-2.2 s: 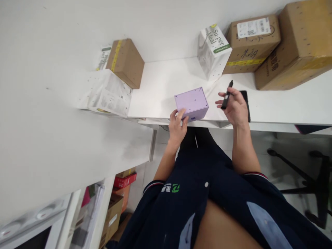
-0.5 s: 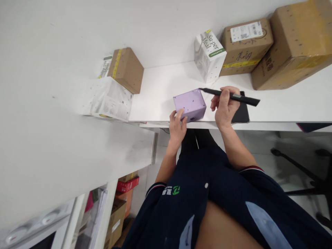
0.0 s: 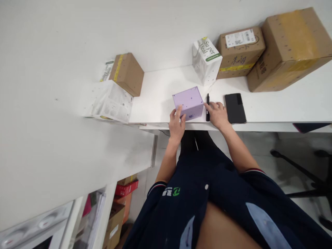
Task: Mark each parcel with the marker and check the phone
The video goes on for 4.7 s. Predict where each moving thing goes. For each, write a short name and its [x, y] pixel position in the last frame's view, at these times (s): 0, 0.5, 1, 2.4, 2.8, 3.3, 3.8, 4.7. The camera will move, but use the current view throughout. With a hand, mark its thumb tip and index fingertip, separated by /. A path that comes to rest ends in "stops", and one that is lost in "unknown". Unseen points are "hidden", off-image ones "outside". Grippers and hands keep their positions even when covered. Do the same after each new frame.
black smartphone: [235, 109] [234, 106] [206, 125] [195, 129] [194, 128] [194, 126] [216, 117] [230, 113]
left hand: [184, 116]/[180, 107] [185, 130]/[185, 125] [194, 132]/[198, 120] [180, 129]/[190, 124] [181, 129]/[189, 122] [181, 128]/[191, 123] [197, 129]/[197, 124] [192, 118]/[178, 101]
right hand: [211, 112]/[206, 104] [227, 114]/[246, 100] [201, 134]/[209, 114] [202, 131]/[202, 122] [202, 131]/[203, 122] [201, 132]/[202, 120] [208, 132]/[220, 113] [203, 121]/[210, 95]

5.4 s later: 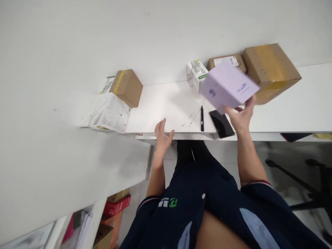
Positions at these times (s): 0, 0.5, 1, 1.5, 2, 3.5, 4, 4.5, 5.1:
purple box: [228, 86] [238, 49] stops
large white Super Meal avocado box: [107, 113] [107, 113] [109, 113] [127, 117] [173, 114] [173, 116] [173, 115] [169, 117] [172, 115]
left hand: [174, 130]/[166, 119] [122, 129]/[100, 128] [94, 121]/[82, 122] [111, 128]/[102, 120] [151, 119]/[145, 112] [150, 134]/[160, 127] [151, 135]/[150, 126] unknown
right hand: [224, 106]/[248, 89] [230, 69]/[251, 61] [239, 111]/[242, 111] [170, 119]/[172, 106] [190, 119]/[190, 110] [188, 129]/[192, 116] [193, 126]/[195, 111] [188, 124]/[191, 111] [189, 124]/[190, 116]

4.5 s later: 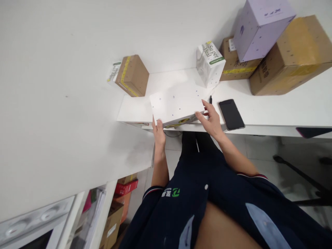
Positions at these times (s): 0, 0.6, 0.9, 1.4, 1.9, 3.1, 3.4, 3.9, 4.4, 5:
black marker: [211, 101] [211, 101] [211, 101] [211, 101] [211, 101] [211, 101] [211, 101] [211, 105] [213, 104] [200, 82]
large white Super Meal avocado box: [176, 105] [178, 104] [178, 104] [178, 103] [179, 104] [175, 92] [177, 91] [182, 93] [181, 91] [178, 90]
right hand: [196, 113]/[199, 99] [196, 114]/[197, 105] [196, 115]/[197, 105] [198, 115]/[201, 103] [200, 113]/[202, 101] [201, 110]/[200, 106] [200, 111]/[198, 107] [206, 110]/[207, 105] [215, 102]/[211, 99] [196, 72]/[196, 74]

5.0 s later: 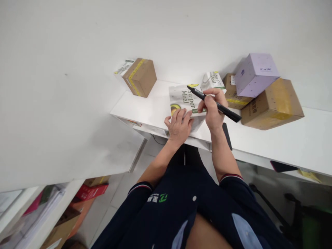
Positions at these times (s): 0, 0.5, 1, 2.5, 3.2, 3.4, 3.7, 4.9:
black marker: [214, 104] [207, 94] [205, 96] [207, 127] stops
black smartphone: [227, 136] [227, 136] [227, 136] [218, 132] [224, 132] [218, 133] [198, 131] [195, 130]
left hand: [192, 118]/[191, 111] [192, 119]/[191, 111] [192, 119]/[191, 110] [193, 119]/[191, 111] [196, 134]/[198, 129] [207, 141]/[209, 131] [188, 134]/[195, 134] [181, 130]/[188, 134]
right hand: [207, 94]/[205, 95] [191, 95]/[193, 100] [188, 96]/[190, 101] [214, 129]/[221, 120] [223, 135]/[230, 128] [213, 142]/[226, 125] [199, 143]/[207, 128] [202, 137]/[204, 130]

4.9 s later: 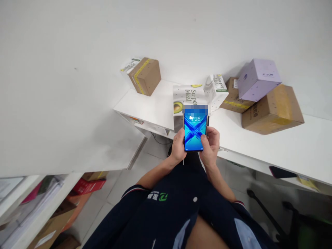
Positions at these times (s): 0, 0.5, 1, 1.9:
black smartphone: [195, 129] [202, 132] [218, 136] [240, 141]
left hand: [182, 128]/[189, 132] [193, 131]/[199, 131] [220, 147]/[219, 143] [176, 127]/[174, 120]
right hand: [202, 135]/[205, 129] [206, 140]/[212, 131] unknown

